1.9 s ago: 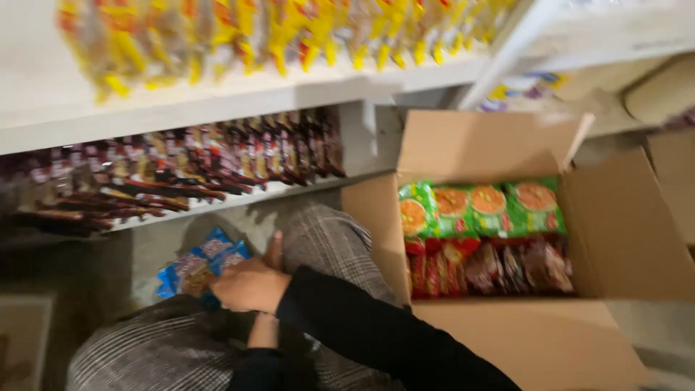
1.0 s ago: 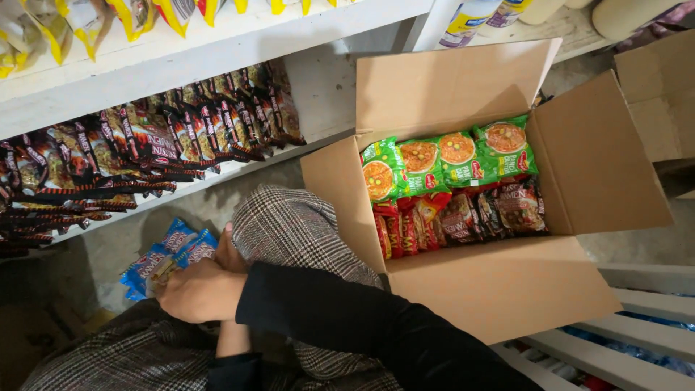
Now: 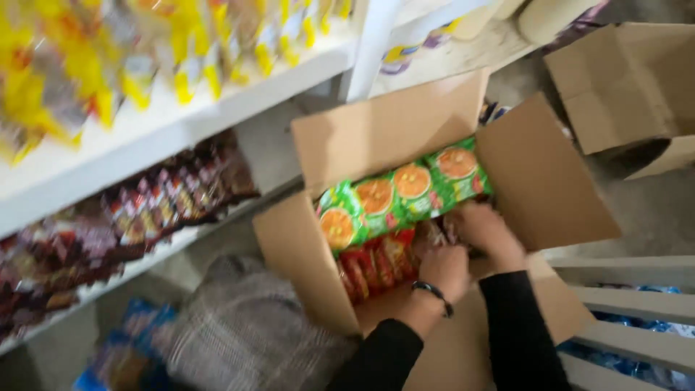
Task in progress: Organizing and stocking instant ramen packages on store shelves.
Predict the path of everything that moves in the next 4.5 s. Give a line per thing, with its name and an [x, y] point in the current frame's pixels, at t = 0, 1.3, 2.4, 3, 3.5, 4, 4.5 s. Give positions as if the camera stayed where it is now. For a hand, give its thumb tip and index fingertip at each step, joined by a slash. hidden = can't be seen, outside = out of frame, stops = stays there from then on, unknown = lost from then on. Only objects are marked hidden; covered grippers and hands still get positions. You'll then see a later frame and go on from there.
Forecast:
bunch of black and red Nissin Ramen packets: [440, 234] [468, 219] outside outside outside outside outside
left hand: [450, 255]/[448, 257] [452, 240]/[444, 244] outside outside outside outside outside
right hand: [423, 232]/[424, 234] [482, 216]/[466, 205] outside outside outside outside outside

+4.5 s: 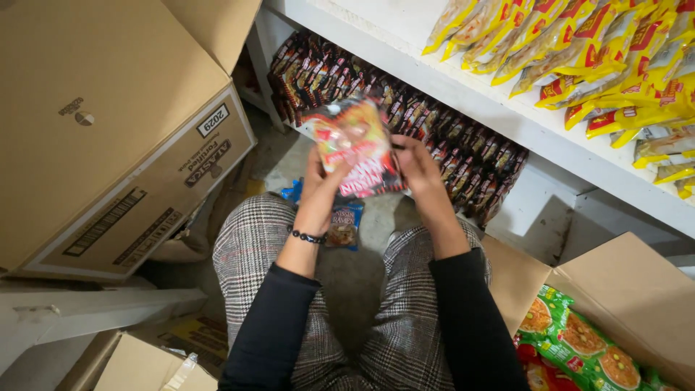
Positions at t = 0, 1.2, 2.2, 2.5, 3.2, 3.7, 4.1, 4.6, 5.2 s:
bunch of black and red Nissin Ramen packets: [354, 147] [365, 175] [361, 174] [357, 174] [375, 185] [380, 188] [354, 177] [401, 143] [403, 139]
left hand: [344, 155]/[332, 134] [311, 147]/[319, 147] [330, 149]/[346, 145] [333, 154]/[346, 161] [360, 163]/[366, 164] [365, 163]/[369, 166] [327, 153]/[340, 157] [325, 153]/[332, 138] [354, 166]/[351, 162]
right hand: [408, 149]/[396, 144] [373, 178]/[371, 157] [367, 178]/[371, 152] [369, 177]/[379, 142] [397, 157]/[400, 146] [405, 157]/[405, 143] [395, 159]/[391, 138] [417, 137]/[394, 137] [415, 139]/[410, 128]

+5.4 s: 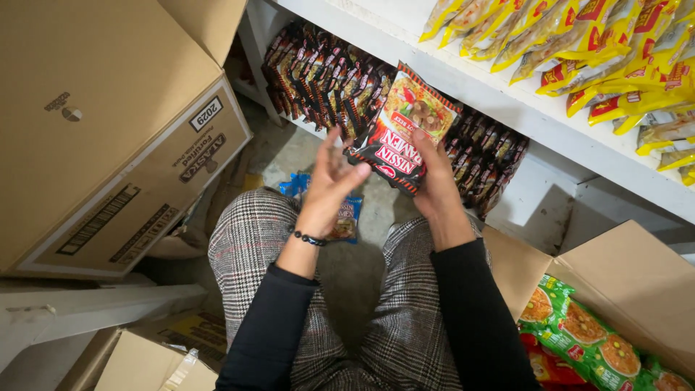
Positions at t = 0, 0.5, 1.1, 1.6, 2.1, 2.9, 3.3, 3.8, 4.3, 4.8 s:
bunch of black and red Nissin Ramen packets: [405, 128] [366, 127] [343, 124] [369, 149] [375, 150] [448, 169] [455, 170] [450, 171] [452, 173] hidden
left hand: [361, 164]/[341, 132] [350, 158]/[355, 148] [328, 149]/[326, 129] [373, 171]/[336, 135] [384, 186]/[346, 143] [442, 185]/[429, 170] [449, 169]/[438, 151] [433, 166]/[447, 147] [431, 179]/[444, 154] [572, 287]/[585, 264]
right hand: [418, 132]/[409, 122] [430, 133]/[412, 130] [406, 141]/[399, 130] [396, 144]/[382, 139] [404, 145]/[392, 139] [459, 183]/[458, 175] [472, 168]/[472, 166] [457, 170]/[466, 155] [454, 179]/[468, 166] [495, 305]/[500, 287]

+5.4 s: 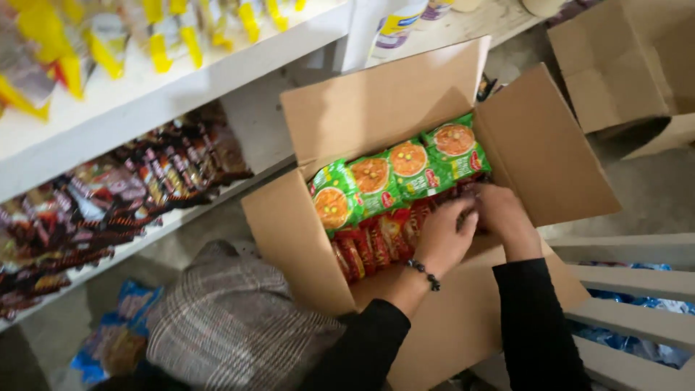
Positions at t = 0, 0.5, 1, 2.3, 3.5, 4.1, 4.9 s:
bunch of black and red Nissin Ramen packets: [462, 201] [453, 214] [433, 222] [160, 297] [24, 389] [4, 375] [12, 363]
left hand: [471, 216]/[468, 201] [444, 240]/[431, 230] [420, 247]/[415, 243] [147, 324]/[204, 264] outside outside outside
right hand: [468, 208]/[474, 207] [451, 220]/[469, 229] [447, 215]/[459, 198] [141, 389]/[127, 355] [25, 350]/[40, 321] [1, 382]/outside outside

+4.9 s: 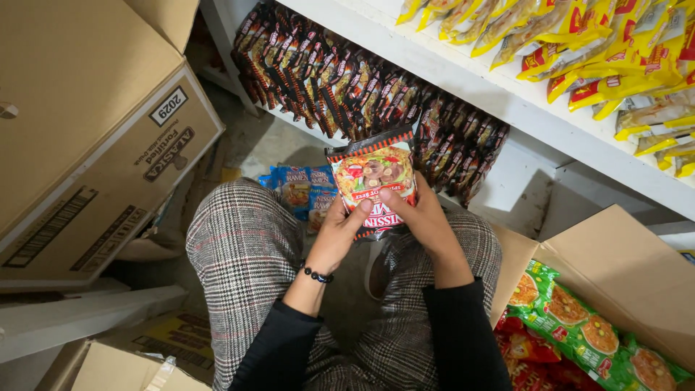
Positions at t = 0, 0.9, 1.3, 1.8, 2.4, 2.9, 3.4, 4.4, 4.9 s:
bunch of black and red Nissin Ramen packets: [374, 182] [359, 190] [384, 206] [390, 206] [367, 196] [358, 208] [379, 194] [465, 174] [458, 165]
left hand: [368, 201]/[368, 181] [355, 189]/[348, 173] [386, 210]/[369, 184] [390, 210]/[375, 187] [343, 187]/[345, 172] [322, 180]/[336, 188] [367, 191]/[371, 180] [473, 158]/[475, 148] [453, 159]/[468, 138]
right hand: [384, 192]/[390, 170] [372, 194]/[389, 177] [410, 176]/[414, 169] [423, 171]/[424, 169] [369, 208]/[376, 169] [361, 220]/[367, 180] [386, 203]/[408, 176] [473, 161]/[480, 154] [465, 156]/[473, 149]

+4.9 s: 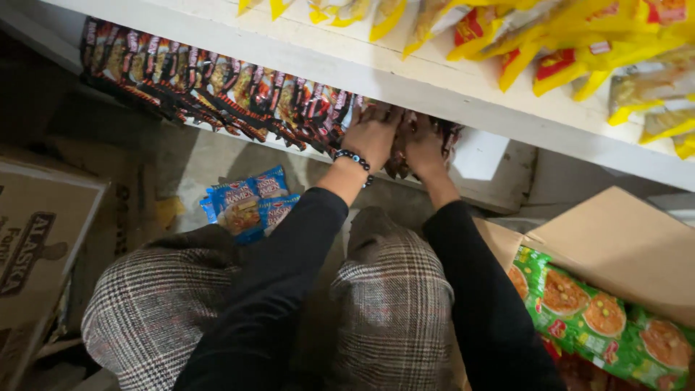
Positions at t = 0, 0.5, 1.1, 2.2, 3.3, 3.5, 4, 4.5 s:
black and red Nissin Ramen packet: hidden outside outside outside outside [79, 388] [86, 377] outside
left hand: [389, 133]/[401, 102] [488, 214]/[487, 172] outside [641, 387]/[601, 312] [228, 244]/[233, 220] [209, 232]/[226, 217] [185, 227]/[207, 212] [186, 225]/[200, 207]
right hand: [405, 123]/[415, 109] [459, 213]/[454, 198] [606, 376]/[605, 378] outside/[617, 385] [302, 228]/[307, 189] [310, 201]/[308, 197] [317, 193]/[312, 192] [312, 195]/[307, 191]

